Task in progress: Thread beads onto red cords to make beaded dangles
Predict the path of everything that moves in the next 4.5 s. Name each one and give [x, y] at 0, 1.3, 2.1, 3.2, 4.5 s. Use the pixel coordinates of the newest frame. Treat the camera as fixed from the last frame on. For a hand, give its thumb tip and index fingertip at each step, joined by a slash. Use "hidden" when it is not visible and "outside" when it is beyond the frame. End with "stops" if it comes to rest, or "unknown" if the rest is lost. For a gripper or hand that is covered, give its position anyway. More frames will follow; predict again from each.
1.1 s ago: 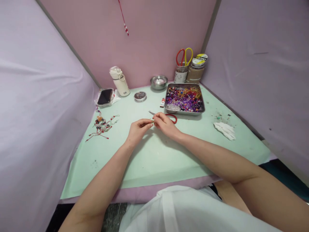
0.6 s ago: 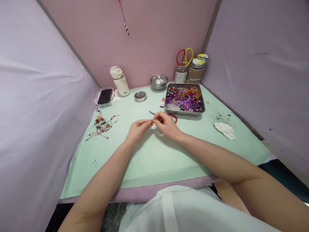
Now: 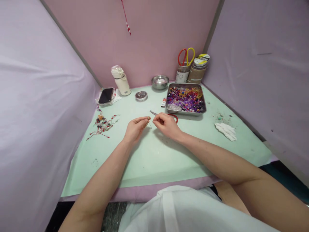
left hand: [149, 119]/[149, 118] [150, 121]/[150, 121] [149, 122]/[152, 122] [138, 122]/[141, 118] [151, 123]/[153, 126]
right hand: [155, 121]/[154, 122] [156, 118]/[157, 121] [152, 121]/[150, 116] [159, 115]/[160, 120] [152, 123]/[154, 127]

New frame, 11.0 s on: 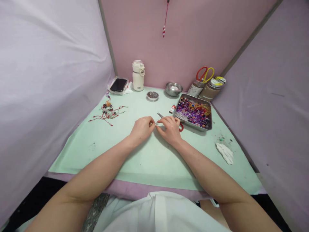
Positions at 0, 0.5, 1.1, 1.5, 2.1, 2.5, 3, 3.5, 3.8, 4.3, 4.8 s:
thin cord with small beads: [155, 124] [156, 124] [156, 124] [156, 124] [156, 124] [156, 124] [156, 122] [156, 121] [154, 123] [153, 132] [160, 133]
left hand: [152, 123]/[154, 124] [153, 124]/[155, 125] [153, 124]/[155, 125] [153, 125]/[154, 125] [153, 125]/[154, 126] [153, 124]/[155, 126] [156, 120]/[155, 123] [158, 119]/[156, 118] [158, 117]/[155, 115] [152, 118]/[153, 115] [160, 131]/[161, 132]
right hand: [157, 125]/[158, 123] [157, 125]/[158, 123] [157, 125]/[158, 124] [158, 124]/[158, 123] [157, 125]/[157, 124] [159, 124]/[158, 122] [159, 123]/[158, 122] [159, 123]/[158, 118] [156, 123]/[156, 122] [159, 128]/[157, 126] [166, 133]/[164, 137]

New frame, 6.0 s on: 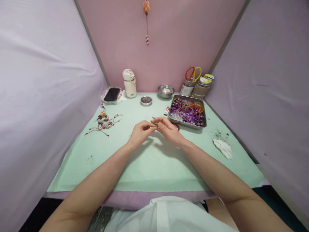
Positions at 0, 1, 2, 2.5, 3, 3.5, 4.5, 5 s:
left hand: [155, 127]/[156, 129] [151, 122]/[151, 125] [150, 124]/[151, 127] [148, 123]/[148, 127] [149, 122]/[148, 121] [151, 123]/[153, 120] [152, 123]/[150, 118] [152, 123]/[150, 117]
right hand: [158, 123]/[154, 122] [157, 125]/[157, 127] [158, 126]/[156, 127] [159, 125]/[158, 127] stops

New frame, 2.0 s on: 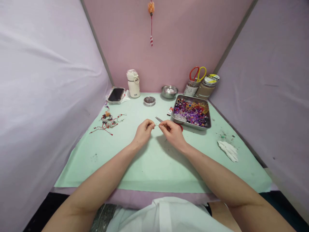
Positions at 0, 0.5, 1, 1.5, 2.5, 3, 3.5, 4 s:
left hand: [154, 124]/[154, 127] [152, 123]/[151, 127] [153, 122]/[151, 121] [154, 123]/[156, 120] [155, 123]/[153, 118] stops

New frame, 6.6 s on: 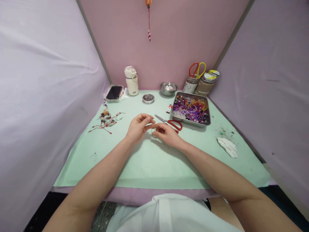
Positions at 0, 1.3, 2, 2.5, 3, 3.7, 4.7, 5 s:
thin cord with small beads: [153, 130] [160, 124] [160, 124] [159, 123] [159, 125] [157, 123] [157, 127] [156, 127]
left hand: [152, 117]/[150, 119] [158, 130]/[158, 124] [157, 128]/[158, 128] [156, 123]/[158, 128] [154, 129]/[155, 131] [157, 120]/[160, 121] [159, 124]/[158, 125] [159, 123]/[157, 125]
right hand: [153, 133]/[151, 130] [173, 111]/[169, 115] [171, 113]/[168, 117] [170, 113]/[167, 117] [165, 115]/[163, 117] [157, 122]/[155, 125] [159, 121]/[160, 125] [159, 121]/[160, 125]

